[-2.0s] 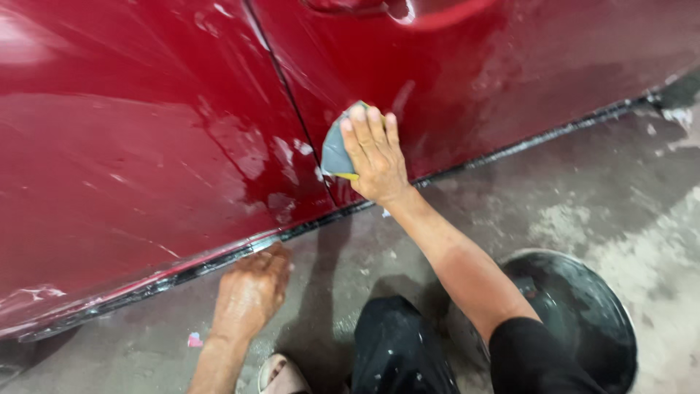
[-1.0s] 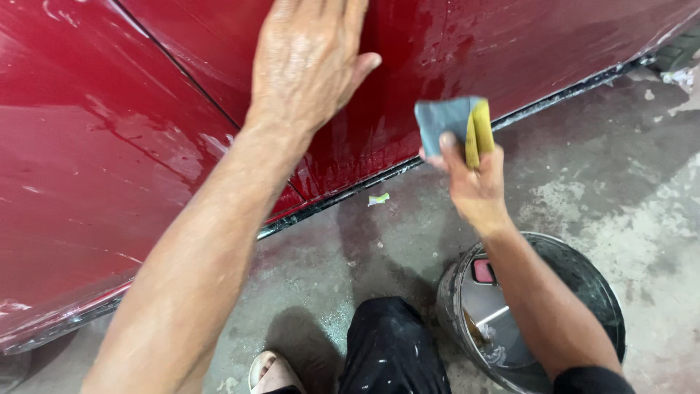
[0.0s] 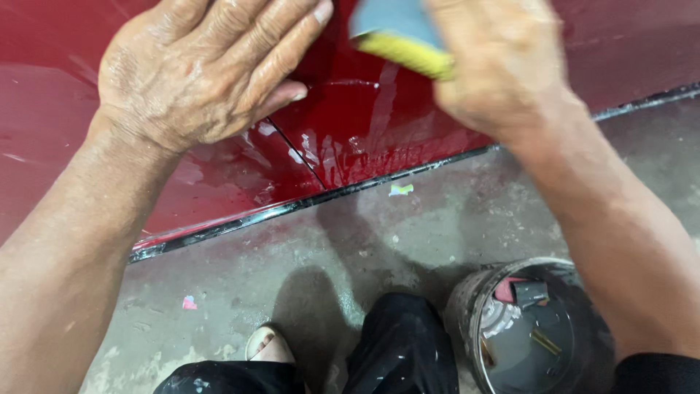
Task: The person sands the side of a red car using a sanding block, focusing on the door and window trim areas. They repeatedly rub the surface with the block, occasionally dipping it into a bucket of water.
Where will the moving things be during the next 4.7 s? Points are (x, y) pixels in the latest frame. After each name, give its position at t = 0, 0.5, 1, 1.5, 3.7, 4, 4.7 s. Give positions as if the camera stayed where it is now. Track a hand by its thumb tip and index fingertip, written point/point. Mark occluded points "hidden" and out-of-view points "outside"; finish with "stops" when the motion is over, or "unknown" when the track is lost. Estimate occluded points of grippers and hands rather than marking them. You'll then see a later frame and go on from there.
folded gray and yellow sandpaper: (402, 33) (410, 40) outside (451, 13) (541, 315) (493, 311) (520, 304)
left hand: (289, 89)/(299, 11) (283, 97)/(294, 19) (300, 89)/outside (303, 92)/outside unknown
right hand: (458, 45)/outside (453, 60)/(424, 3) (421, 21)/outside (434, 2)/outside (531, 314)/(529, 314) (494, 322)/(494, 313) (526, 294)/(512, 287)

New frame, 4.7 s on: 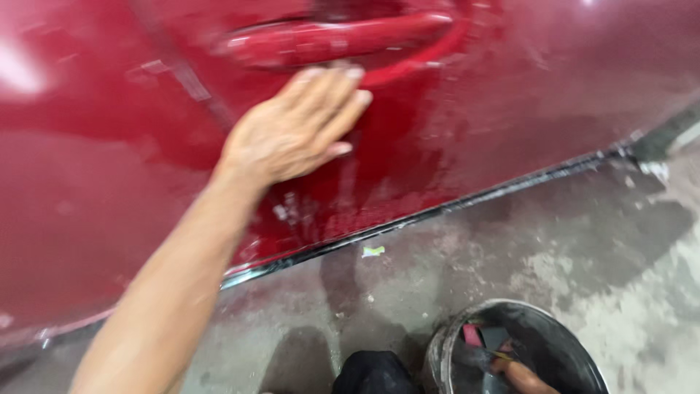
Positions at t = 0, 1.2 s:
folded gray and yellow sandpaper: (487, 357) (433, 207)
left hand: (346, 148)/(359, 89) (330, 179)/(327, 124)
right hand: (490, 346)/(478, 341) (424, 217)/(427, 221)

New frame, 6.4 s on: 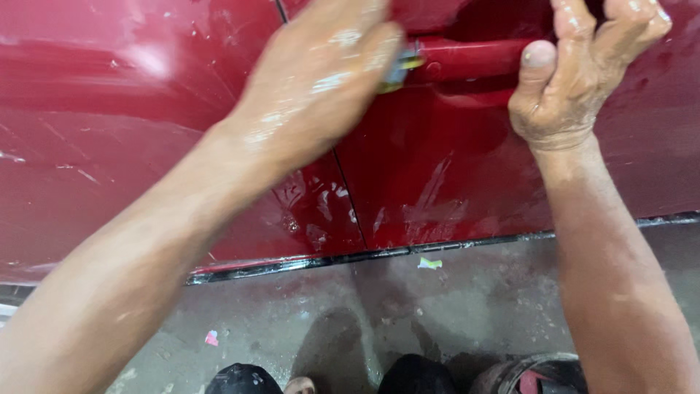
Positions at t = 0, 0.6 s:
folded gray and yellow sandpaper: (398, 68) (417, 73)
left hand: (387, 54)/(381, 43) (391, 79)/(385, 57)

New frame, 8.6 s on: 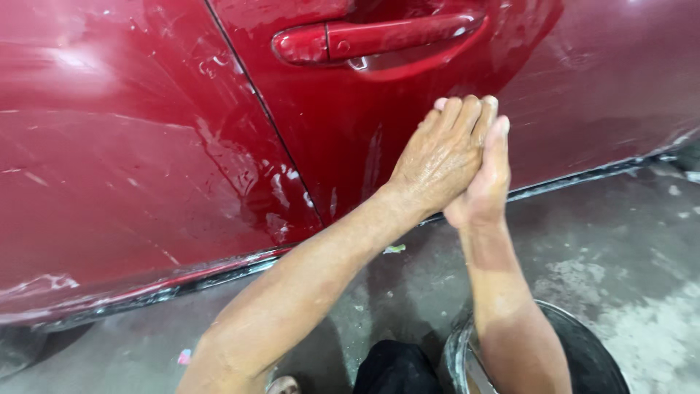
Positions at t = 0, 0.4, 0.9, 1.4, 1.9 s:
folded gray and yellow sandpaper: hidden (532, 24) (501, 17) (473, 14) outside
left hand: (472, 135)/(481, 92) (472, 44)/(476, 14) (346, 73)/(380, 28) (348, 76)/(375, 33) (354, 72)/(373, 30)
right hand: (515, 110)/(470, 90) (517, 34)/(518, 20) (497, 24)/(492, 9) (494, 17)/(485, 20) (510, 6)/outside

